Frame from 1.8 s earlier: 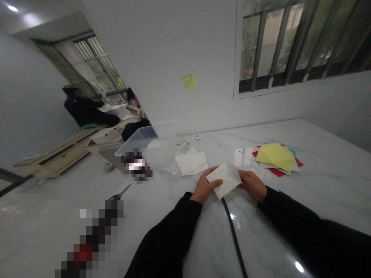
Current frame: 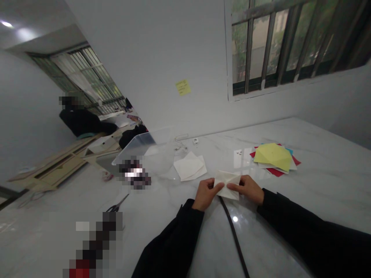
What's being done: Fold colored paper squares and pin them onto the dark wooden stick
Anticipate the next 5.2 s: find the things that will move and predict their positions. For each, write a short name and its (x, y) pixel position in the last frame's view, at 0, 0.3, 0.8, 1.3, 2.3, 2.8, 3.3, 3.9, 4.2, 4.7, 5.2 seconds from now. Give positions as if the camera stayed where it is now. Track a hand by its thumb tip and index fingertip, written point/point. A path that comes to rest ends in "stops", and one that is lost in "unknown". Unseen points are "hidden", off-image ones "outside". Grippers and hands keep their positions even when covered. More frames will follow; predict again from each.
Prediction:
folded cream paper square: (227, 185) (227, 187) (228, 187) (227, 189) (224, 186) (224, 186) (225, 184) (222, 182) (218, 179) stops
small metal pin: hidden hidden hidden hidden hidden hidden hidden hidden hidden (238, 153) (238, 170)
left hand: (224, 184)/(225, 183) (224, 185)/(224, 185) (225, 186)/(224, 187) (226, 186)/(227, 187) (223, 184)/(224, 183) (223, 183)/(224, 183) (223, 183)/(224, 183) (222, 182)/(223, 185) (217, 179)/(219, 179) stops
right hand: (227, 186)/(225, 186) (227, 186)/(229, 191) (228, 188)/(230, 191) (227, 190)/(231, 194) (228, 186)/(229, 193) (227, 187)/(226, 190) (227, 186)/(226, 188) (226, 185)/(225, 187) (238, 159)/(237, 157) (239, 154)/(239, 155) (239, 170)/(241, 172)

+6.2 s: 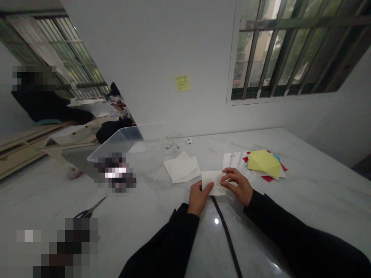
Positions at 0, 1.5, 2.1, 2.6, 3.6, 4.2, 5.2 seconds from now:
folded cream paper square: (213, 183) (217, 183) (219, 185) (219, 185) (219, 185) (219, 186) (226, 182)
right hand: (222, 184)/(221, 183) (220, 185)/(220, 178) (220, 185)/(222, 173) (220, 186)/(220, 180) (219, 185)/(219, 183) (219, 185)/(218, 183) (225, 182)/(223, 181)

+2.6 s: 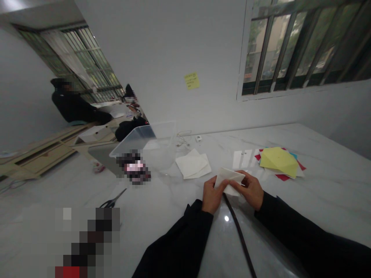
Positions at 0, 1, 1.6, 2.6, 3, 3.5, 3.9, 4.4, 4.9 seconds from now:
folded cream paper square: (229, 181) (229, 181) (230, 182) (236, 178) (236, 177) (235, 181) (240, 183) stops
dark wooden stick: (241, 235) (241, 235) (241, 235) (241, 235) (236, 232) (211, 216) (209, 211) (211, 210) (212, 215)
left hand: (228, 180)/(229, 180) (228, 180)/(228, 181) (228, 180)/(229, 181) (218, 177)/(218, 174) (222, 186)/(220, 183) (223, 184)/(222, 177) (225, 179)/(224, 173) (228, 182)/(226, 176) (232, 186)/(231, 182)
right hand: (231, 182)/(231, 176) (230, 181)/(229, 179) (230, 182)/(229, 179) (235, 178)/(234, 177) (237, 178)/(235, 176) (237, 182)/(236, 181) stops

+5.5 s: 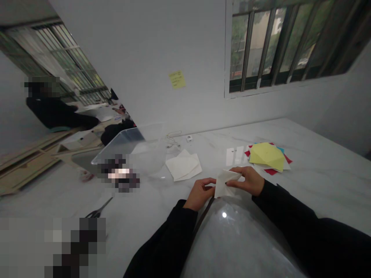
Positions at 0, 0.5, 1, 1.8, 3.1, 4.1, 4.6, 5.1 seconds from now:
folded cream paper square: (227, 184) (229, 185) (226, 170) (221, 164) (217, 161) (222, 161) (219, 159) (218, 159)
dark wooden stick: (199, 222) (197, 230) (195, 224) (196, 216) (194, 217) (196, 215) (194, 215) (195, 212)
small metal pin: hidden (229, 185) (226, 170) (221, 164) (218, 161) (223, 162) (219, 160) (218, 159)
left hand: (221, 190)/(222, 184) (223, 193)/(225, 186) (218, 186)/(218, 181) (213, 181)/(211, 175) (209, 180)/(209, 174) (212, 181)/(211, 175) (209, 178)/(208, 173) (209, 178)/(208, 174)
right hand: (227, 184)/(226, 180) (230, 186)/(228, 184) (233, 171)/(233, 161) (240, 170)/(233, 159) (231, 177)/(231, 164) (236, 169)/(234, 160) (232, 170)/(232, 163) (227, 179)/(225, 179)

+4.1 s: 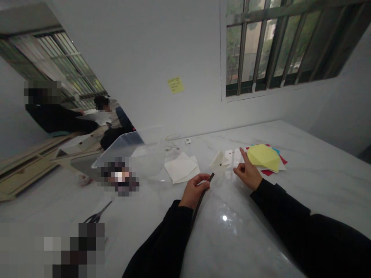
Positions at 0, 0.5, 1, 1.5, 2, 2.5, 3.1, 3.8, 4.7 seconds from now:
folded cream paper square: (219, 163) (216, 161) (215, 161) (215, 161) (219, 163) (215, 160) (217, 162) (215, 161) (200, 154)
dark wooden stick: (194, 216) (192, 215) (193, 213) (194, 212) (195, 212) (194, 210) (194, 213) (194, 212) (200, 208)
small metal pin: (221, 164) (216, 162) (215, 161) (217, 161) (220, 163) (216, 160) (217, 162) (217, 161) (200, 154)
left hand: (210, 183)/(210, 177) (207, 180)/(206, 175) (207, 180)/(206, 176) (208, 180)/(206, 176) (209, 181)/(208, 177) (207, 180)/(206, 176) (208, 180)/(207, 176) (207, 180)/(206, 176) (201, 175)/(196, 171)
right hand: (234, 170)/(231, 161) (229, 171)/(229, 165) (225, 181)/(223, 181) (225, 210)/(213, 204) (232, 170)/(229, 163) (229, 173)/(226, 170) (229, 174)/(227, 174) (228, 176)/(226, 174) (208, 202)/(206, 203)

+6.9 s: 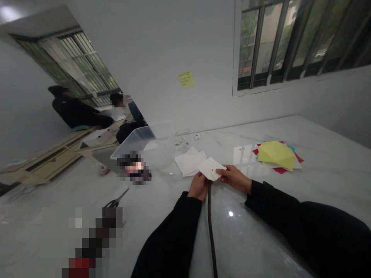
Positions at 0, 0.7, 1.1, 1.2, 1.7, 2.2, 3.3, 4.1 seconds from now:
folded cream paper square: (212, 168) (211, 169) (211, 168) (211, 169) (213, 167) (217, 162) (212, 168) (205, 168)
dark wooden stick: (210, 228) (211, 224) (211, 222) (207, 222) (206, 221) (203, 218) stops
small metal pin: (212, 169) (212, 169) (212, 169) (211, 170) (213, 167) (217, 162) hidden (237, 156)
left hand: (212, 172)/(212, 168) (212, 171)/(212, 167) (212, 171)/(212, 167) (212, 171)/(212, 168) (212, 170)/(211, 166) (209, 166)/(211, 164) (215, 170)/(213, 165) (206, 167)/(204, 165)
right hand: (216, 172)/(214, 171) (217, 170)/(214, 171) (217, 171)/(215, 171) (217, 171)/(215, 172) (218, 168)/(216, 169) (220, 165)/(219, 164) (216, 173)/(212, 171) (238, 157)/(237, 158)

